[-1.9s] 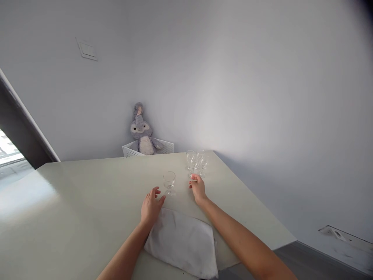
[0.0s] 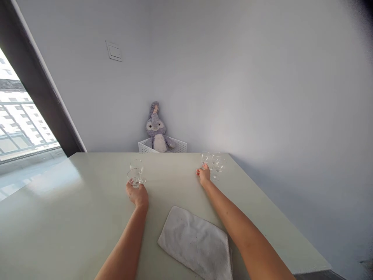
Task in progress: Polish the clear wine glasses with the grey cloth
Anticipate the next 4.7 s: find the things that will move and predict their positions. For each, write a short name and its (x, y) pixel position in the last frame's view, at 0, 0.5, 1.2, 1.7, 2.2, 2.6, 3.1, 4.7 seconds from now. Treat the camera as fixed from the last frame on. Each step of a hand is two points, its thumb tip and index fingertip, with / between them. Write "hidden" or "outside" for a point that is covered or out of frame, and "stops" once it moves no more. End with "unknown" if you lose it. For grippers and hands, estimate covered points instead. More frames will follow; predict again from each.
small clear wine glass: (205, 161) (169, 161) (141, 164) stops
small clear wine glass: (218, 169) (218, 169) (218, 169) (218, 169) (219, 168) (213, 167) (184, 167) (153, 172)
small clear wine glass: (214, 162) (214, 162) (214, 162) (214, 162) (214, 162) (211, 161) (182, 161) (153, 165)
left hand: (140, 184)/(133, 179) (139, 186)/(133, 180) (138, 186)/(132, 180) (121, 192)/(110, 185) (177, 206)/(189, 200) (176, 209)/(189, 203) (177, 212)/(192, 207) (180, 216)/(191, 217)
right hand: (200, 170)/(203, 163) (167, 170)/(167, 165) (149, 175)/(149, 166) (212, 186)/(212, 183) (215, 173)/(222, 163) (208, 171)/(212, 161) (181, 176)/(185, 162) (150, 184)/(155, 168)

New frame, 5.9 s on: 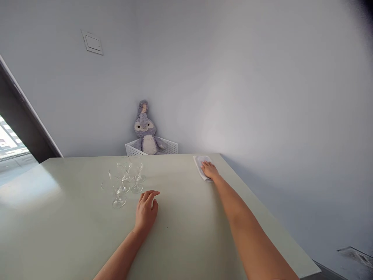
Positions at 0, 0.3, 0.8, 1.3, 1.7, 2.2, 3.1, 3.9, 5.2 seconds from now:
small clear wine glass: (136, 177) (136, 177) (136, 177) (136, 177) (137, 178) (156, 183) (172, 190) (172, 193) (167, 191)
grey cloth: (204, 166) (225, 176) (210, 205) (182, 205) (182, 205) (192, 192) (176, 209) (173, 214) (188, 193)
left hand: (153, 201)/(160, 194) (153, 200)/(158, 194) (150, 197)/(151, 192) (140, 185)/(126, 185) (139, 183)/(135, 178) (152, 185)/(154, 180) (171, 196)/(171, 183) (170, 196)/(172, 186) (160, 194)/(163, 190)
right hand: (202, 166)/(202, 162) (222, 175)/(223, 170) (205, 211)/(203, 197) (169, 209)/(169, 197) (173, 202)/(171, 202) (196, 185)/(187, 183) (179, 199)/(174, 197) (173, 207)/(170, 202) (193, 196)/(182, 190)

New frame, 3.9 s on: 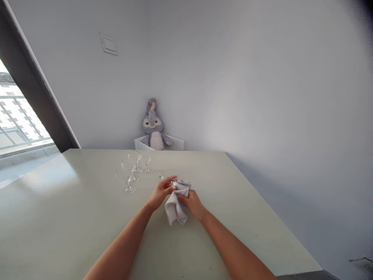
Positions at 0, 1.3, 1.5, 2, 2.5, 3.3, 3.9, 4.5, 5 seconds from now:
small clear wine glass: (177, 184) (173, 182) (170, 173) (186, 188) (185, 187) (176, 184) (175, 179) (176, 181) (209, 168)
grey cloth: (177, 203) (192, 186) (196, 177) (194, 193) (188, 197) (178, 202) (182, 197) (178, 208) (177, 210)
left hand: (175, 186)/(178, 178) (166, 185)/(168, 181) (162, 182)/(164, 178) (180, 193)/(181, 189) (178, 193)/(181, 195) (178, 187)/(176, 176) (178, 185)/(170, 171) (180, 188)/(174, 173) (176, 187)/(172, 174)
right hand: (178, 195)/(175, 191) (197, 188)/(187, 182) (198, 186)/(191, 178) (190, 183)/(186, 180) unknown

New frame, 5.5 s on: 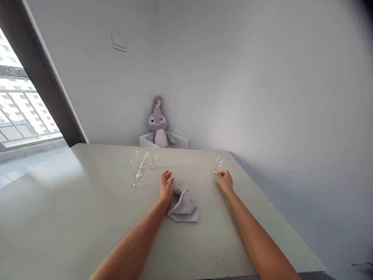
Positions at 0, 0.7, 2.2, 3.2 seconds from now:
small clear wine glass: (154, 159) (155, 159) (187, 176) (184, 182)
grey cloth: (183, 205) (188, 190) (187, 189) (185, 188)
left hand: (173, 178)/(169, 171) (161, 162)/(150, 161) (183, 178)/(183, 171) (177, 175)/(181, 172)
right hand: (216, 172)/(216, 174) (195, 182)/(193, 181) (187, 184)/(184, 178) (181, 193)/(179, 187)

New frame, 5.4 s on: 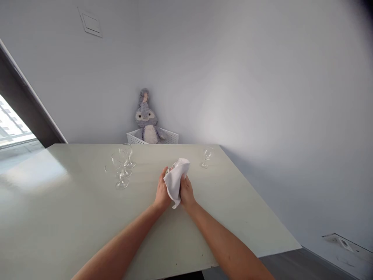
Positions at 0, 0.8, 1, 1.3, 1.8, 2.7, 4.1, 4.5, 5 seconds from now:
small clear wine glass: (174, 174) (154, 170) (154, 168) (156, 169) (171, 177) (195, 158) stops
grey cloth: (176, 180) (173, 180) (172, 183) (170, 195) (167, 222) (167, 224) (180, 191) (176, 189) (177, 189)
left hand: (176, 183)/(174, 170) (157, 168)/(155, 162) (160, 170)/(154, 163) (165, 174)/(158, 165) (176, 183)/(170, 168) (171, 178)/(169, 170) (160, 172)/(160, 176) (165, 182)/(165, 181) (163, 192)/(168, 189)
right hand: (183, 175)/(176, 171) (180, 178)/(178, 177) (176, 180)/(176, 174) (171, 183)/(170, 188) (173, 185)/(173, 181) (193, 162)/(193, 162) (193, 180)/(195, 183) (187, 188)/(186, 185) (195, 191)/(187, 187)

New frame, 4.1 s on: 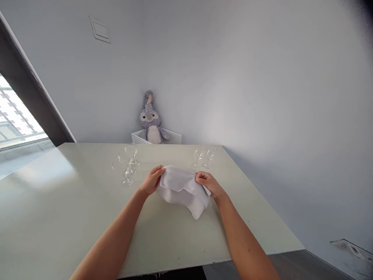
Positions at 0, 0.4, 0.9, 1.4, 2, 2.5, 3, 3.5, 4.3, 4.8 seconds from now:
grey cloth: (183, 189) (179, 187) (180, 187) (182, 187) (182, 187) (178, 185) (176, 188) (176, 188) (191, 192) (189, 197)
left hand: (164, 170)/(163, 174) (168, 180)/(168, 179) (166, 189)/(171, 186) (171, 188)/(171, 185) (172, 186)/(170, 182) (158, 173)/(164, 171) (157, 184)/(161, 186) (161, 174)/(160, 172) (143, 169)/(143, 167) (111, 173)/(120, 171)
right hand: (196, 179)/(197, 182) (190, 186)/(189, 183) (198, 189)/(190, 185) (195, 180)/(193, 183) (196, 177)/(194, 178) (199, 175)/(195, 174) (198, 189)/(192, 192) (193, 179)/(189, 177) (190, 181)/(192, 184) (191, 177)/(192, 178)

